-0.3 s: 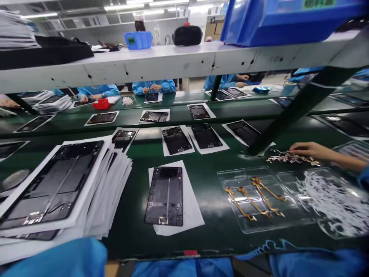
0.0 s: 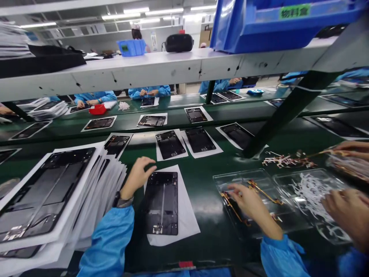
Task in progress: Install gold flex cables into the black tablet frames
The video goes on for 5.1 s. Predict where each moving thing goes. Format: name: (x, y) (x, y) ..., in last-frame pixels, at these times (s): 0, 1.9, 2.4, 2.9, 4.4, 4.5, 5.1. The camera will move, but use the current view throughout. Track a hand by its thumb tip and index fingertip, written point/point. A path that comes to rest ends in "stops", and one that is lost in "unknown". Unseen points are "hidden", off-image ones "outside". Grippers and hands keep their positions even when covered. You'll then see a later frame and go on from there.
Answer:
black tablet frame on white sheet: (170, 144) (158, 145) (167, 171) (181, 213) (178, 214) stops
gold flex cable: (234, 209) hidden hidden hidden (168, 200) stops
left hand: (154, 167)/(154, 164) (164, 159)/(164, 158) unknown

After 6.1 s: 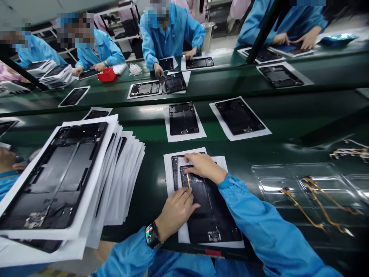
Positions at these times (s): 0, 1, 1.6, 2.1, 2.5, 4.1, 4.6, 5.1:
black tablet frame on white sheet: (183, 119) (183, 119) (183, 119) (183, 119) (183, 119) (183, 119) (151, 119) (192, 165)
gold flex cable: (189, 183) (193, 186) (196, 185) (196, 182) (195, 180) (188, 111) stops
gold flex cable: hidden hidden hidden hidden hidden hidden (296, 218) (277, 207)
left hand: (197, 204)/(194, 196) (183, 216)/(181, 210) (183, 210)/(183, 213) (182, 210)/(183, 214) (182, 210)/(183, 213) (207, 107)/(206, 105) (170, 134)/(164, 134) (203, 173)/(203, 174)
right hand: (186, 170)/(188, 162) (194, 202)/(192, 204) (192, 203)/(188, 201) (186, 205)/(186, 209) (189, 202)/(190, 207) unknown

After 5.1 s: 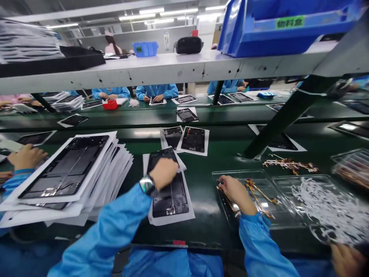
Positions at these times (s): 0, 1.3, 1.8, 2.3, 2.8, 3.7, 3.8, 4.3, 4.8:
black tablet frame on white sheet: (163, 163) (171, 194) stops
gold flex cable: (227, 200) (233, 186) (290, 230) (231, 197) (162, 178) stops
left hand: (172, 171)/(172, 173) (222, 192)/(224, 192) (280, 170)/(273, 166) (232, 158)/(241, 181) (159, 191)/(163, 184) (159, 186)/(161, 184) (157, 186)/(160, 183) (157, 186)/(162, 184) (159, 188)/(162, 186)
right hand: (222, 184)/(220, 181) (234, 174)/(236, 177) (299, 229)/(301, 229) (232, 200)/(228, 197) (162, 171)/(163, 171) (164, 170)/(166, 167) stops

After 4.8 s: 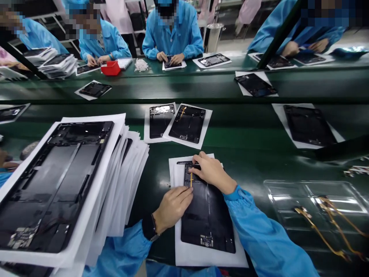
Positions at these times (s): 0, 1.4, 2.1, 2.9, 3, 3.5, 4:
black tablet frame on white sheet: (206, 209) (206, 209) (206, 209) (206, 209) (206, 209) (206, 209) (202, 202)
gold flex cable: (191, 180) (191, 182) (190, 181) (191, 182) (191, 181) (186, 186) (186, 186)
left hand: (190, 199)/(194, 196) (184, 212)/(179, 210) (180, 213)/(174, 213) (182, 212)/(177, 214) (182, 212)/(178, 213) (172, 188)/(168, 184) (180, 168)/(179, 167)
right hand: (191, 169)/(195, 163) (191, 202)/(191, 205) (188, 200)/(187, 201) (188, 199)/(189, 202) (190, 200)/(191, 202) (209, 200)/(208, 195) (238, 209)/(237, 203)

